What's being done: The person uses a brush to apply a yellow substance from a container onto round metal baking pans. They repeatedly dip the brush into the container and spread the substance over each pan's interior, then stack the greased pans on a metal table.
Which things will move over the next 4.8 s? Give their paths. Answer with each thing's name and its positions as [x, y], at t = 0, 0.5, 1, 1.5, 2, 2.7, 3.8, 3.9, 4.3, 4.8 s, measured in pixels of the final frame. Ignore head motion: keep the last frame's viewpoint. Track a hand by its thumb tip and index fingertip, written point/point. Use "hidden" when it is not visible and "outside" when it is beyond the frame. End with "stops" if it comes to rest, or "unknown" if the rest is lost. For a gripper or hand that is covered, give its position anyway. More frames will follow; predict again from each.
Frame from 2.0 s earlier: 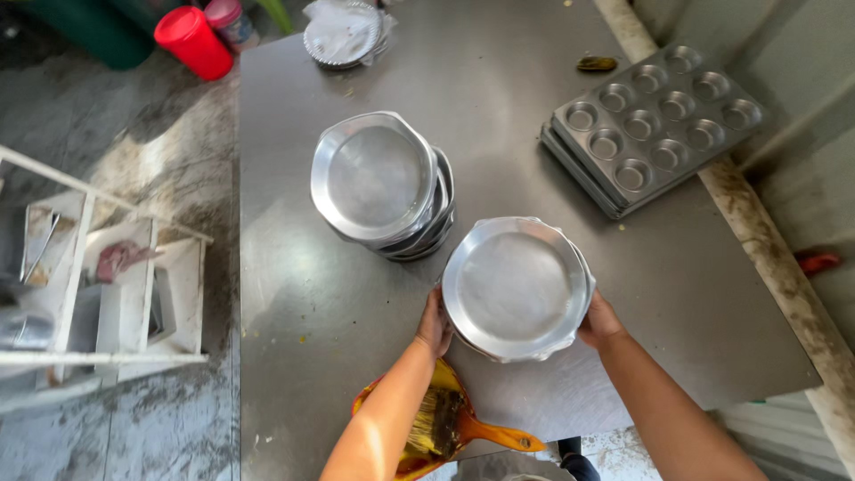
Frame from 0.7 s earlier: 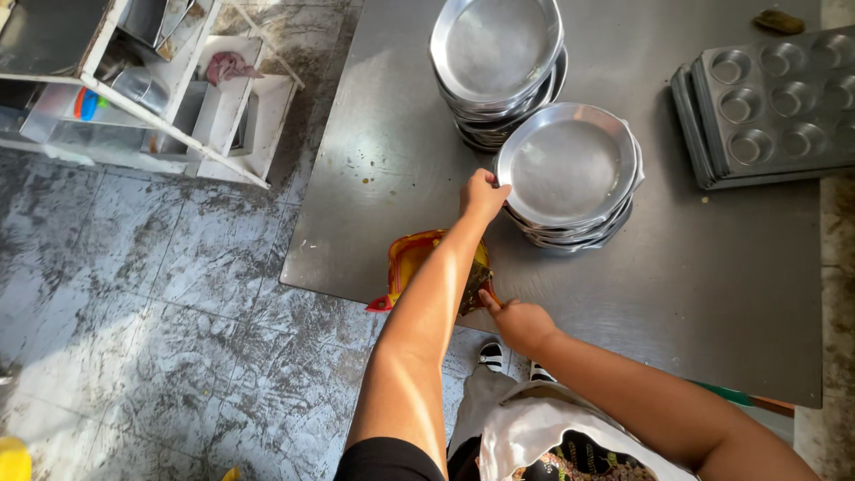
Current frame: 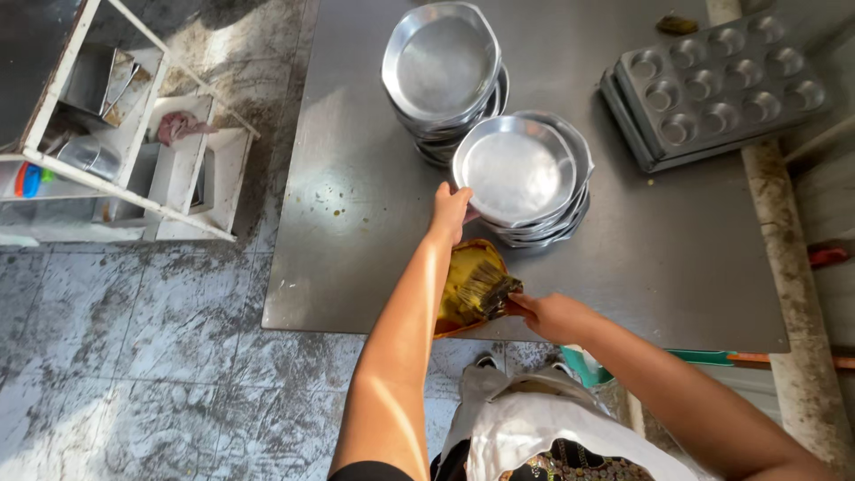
round metal baking pan: [514, 170] [571, 202] [658, 236] [666, 237] [694, 231] [675, 221] [669, 229] [665, 230] [702, 250] [722, 234]
wide orange-handled brush: [502, 298] [696, 290] [641, 283] [639, 272] [717, 239] [706, 295] [635, 293] [660, 314] [721, 250] [685, 311]
left hand: [471, 187]/[467, 186] [522, 191]/[515, 170] [619, 226]/[623, 198] [622, 213]/[627, 195] [647, 239]/[649, 210] [615, 226]/[622, 196] [627, 223]/[628, 200] [615, 217]/[616, 196] [645, 239]/[645, 215] [663, 257]/[668, 226]
right hand: [530, 321]/[513, 291] [705, 342]/[694, 319] [658, 333]/[662, 288] [679, 330]/[659, 282] [739, 301]/[725, 248] [733, 329]/[691, 316] [666, 334]/[660, 291] [681, 351]/[669, 309] [719, 294]/[730, 253] [719, 325]/[678, 315]

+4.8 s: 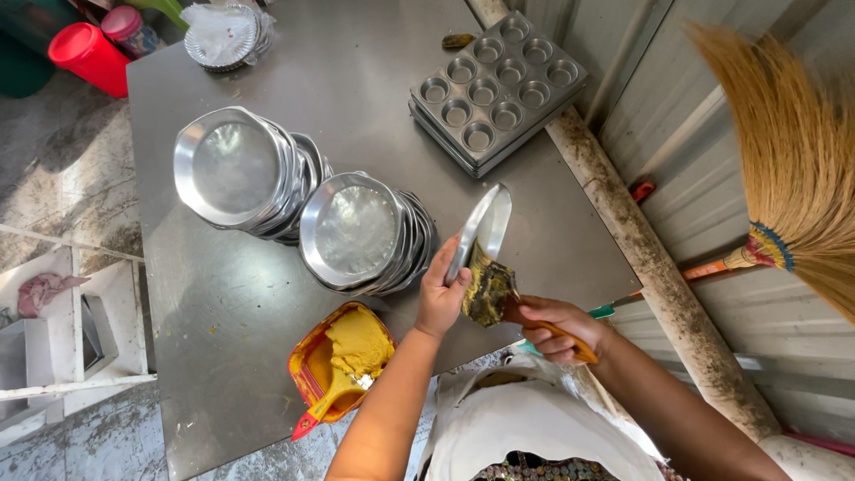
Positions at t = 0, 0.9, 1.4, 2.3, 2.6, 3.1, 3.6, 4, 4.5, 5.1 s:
round metal baking pan: [481, 238] [502, 249] stops
round metal baking pan: [350, 230] [350, 230] [352, 226] [322, 240] [397, 242] [431, 258] [423, 265] stops
wide orange-handled brush: [505, 303] [499, 317] [368, 349] [432, 299] [411, 258] [433, 270] [450, 264] [466, 269] [468, 308] [452, 265]
left hand: [465, 267]/[457, 239] [413, 303]/[416, 299] [317, 265]/[303, 268] [293, 252]/[286, 238] [358, 249]/[354, 221] [390, 253]/[393, 224] [392, 264]/[391, 231] [401, 283]/[396, 242] [386, 269]/[392, 234] [384, 266]/[386, 235]
right hand: [527, 306]/[505, 306] [521, 332]/[509, 315] [395, 362]/[370, 343] [453, 322]/[439, 289] [441, 295]/[427, 256] [473, 310]/[444, 274] [496, 296]/[457, 265] [482, 303]/[474, 275] [501, 320]/[483, 320] [473, 306]/[464, 263]

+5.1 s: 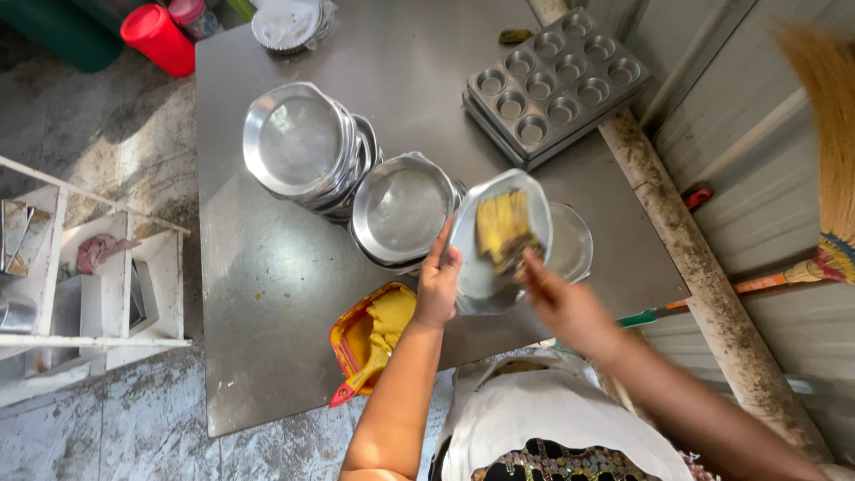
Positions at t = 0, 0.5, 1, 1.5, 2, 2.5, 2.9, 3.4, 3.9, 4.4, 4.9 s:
round metal baking pan: [498, 242] [518, 247] [516, 264] [510, 243] [517, 246] [515, 263] [540, 248] [574, 224] stops
round metal baking pan: [403, 208] [403, 208] [403, 208] [403, 208] [403, 208] [403, 208] [403, 208] [403, 208] [403, 208] [388, 221] [400, 219]
wide orange-handled brush: [517, 253] [528, 255] [539, 248] [529, 303] [538, 307] [636, 250] [636, 286] [534, 271] [458, 313] [415, 329] [431, 328]
left hand: [452, 246]/[454, 217] [477, 244]/[479, 217] [481, 255]/[485, 226] [499, 276]/[495, 240] [494, 258]/[494, 229] [478, 249]/[475, 243] [511, 244]/[496, 240] [479, 271]/[472, 263] [357, 309]/[359, 303] [370, 263]/[366, 262] [398, 250]/[365, 254]
right hand: [535, 294]/[530, 252] [552, 299]/[539, 252] [571, 289]/[541, 249] [550, 308]/[540, 314] [571, 324]/[553, 309] [638, 286]/[642, 248] [642, 321]/[646, 285] [559, 300]/[545, 266] [482, 335]/[462, 302] [441, 342]/[413, 323] [457, 343]/[434, 322]

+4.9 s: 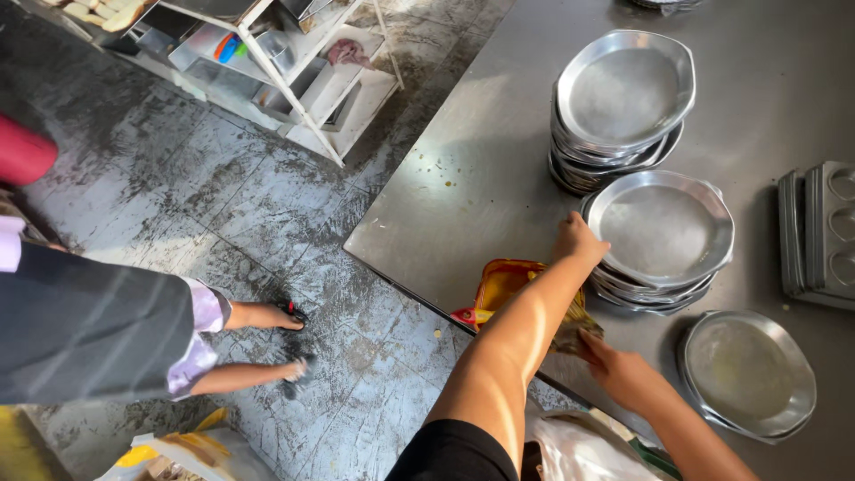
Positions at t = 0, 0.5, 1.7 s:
wide orange-handled brush: [580, 334] [633, 375] hidden
left hand: [609, 247]/[575, 224] [605, 237]/[572, 214] outside
right hand: [593, 368]/[586, 332] [645, 420]/[645, 374] outside

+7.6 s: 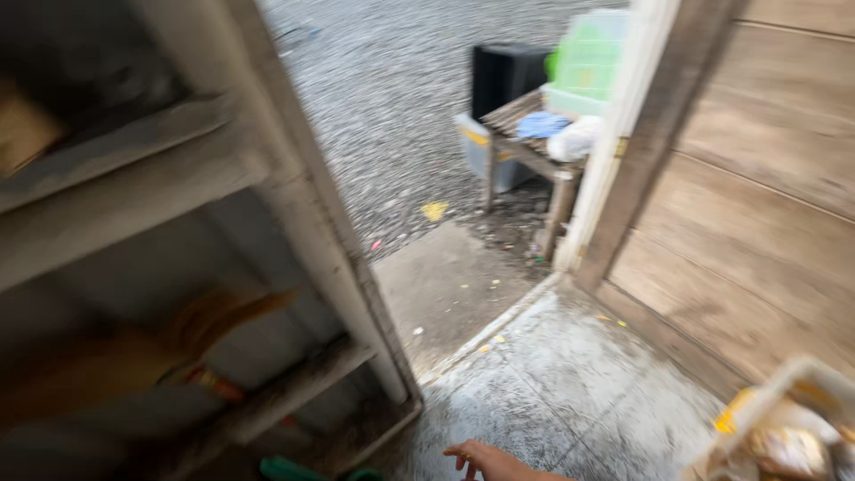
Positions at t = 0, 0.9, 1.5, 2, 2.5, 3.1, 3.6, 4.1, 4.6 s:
left hand: [388, 467]/outside outside outside outside outside outside outside outside outside
right hand: outside/[447, 453] outside outside outside outside outside outside outside outside

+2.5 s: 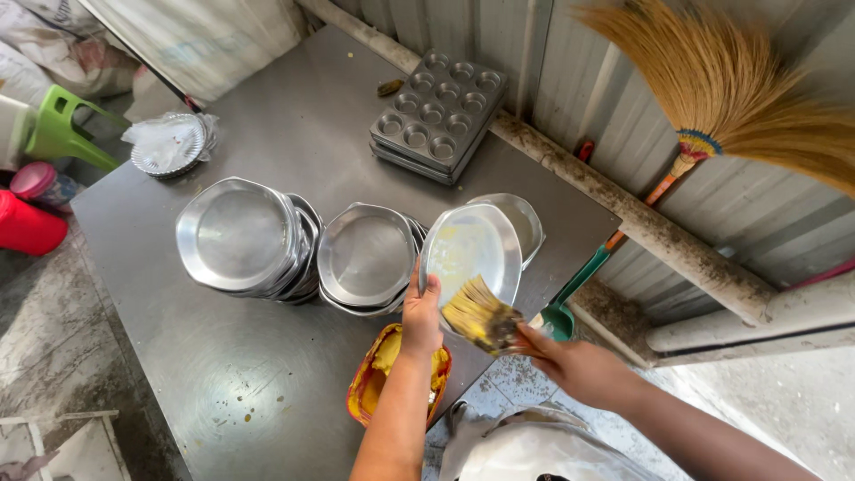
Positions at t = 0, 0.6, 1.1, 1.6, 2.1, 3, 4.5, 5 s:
round metal baking pan: [472, 265] [506, 277] [507, 258] [509, 262] [492, 265] [517, 270] [566, 276] [500, 273]
wide orange-handled brush: [502, 331] [521, 324] [527, 276] [523, 310] [554, 254] [528, 323] [610, 323] [507, 320]
left hand: [436, 277]/[435, 252] [461, 269]/[467, 246] [489, 279]/[483, 249] [470, 273]/[473, 246] [458, 265]/[461, 242] [469, 262]/[474, 245] [513, 280]/[509, 254] [462, 279]/[455, 262]
right hand: [535, 358]/[523, 314] [591, 338]/[537, 312] [546, 312]/[540, 286] [561, 327]/[542, 330] [580, 292]/[574, 265] [579, 349]/[536, 316] [633, 356]/[613, 336] [540, 355]/[525, 332]

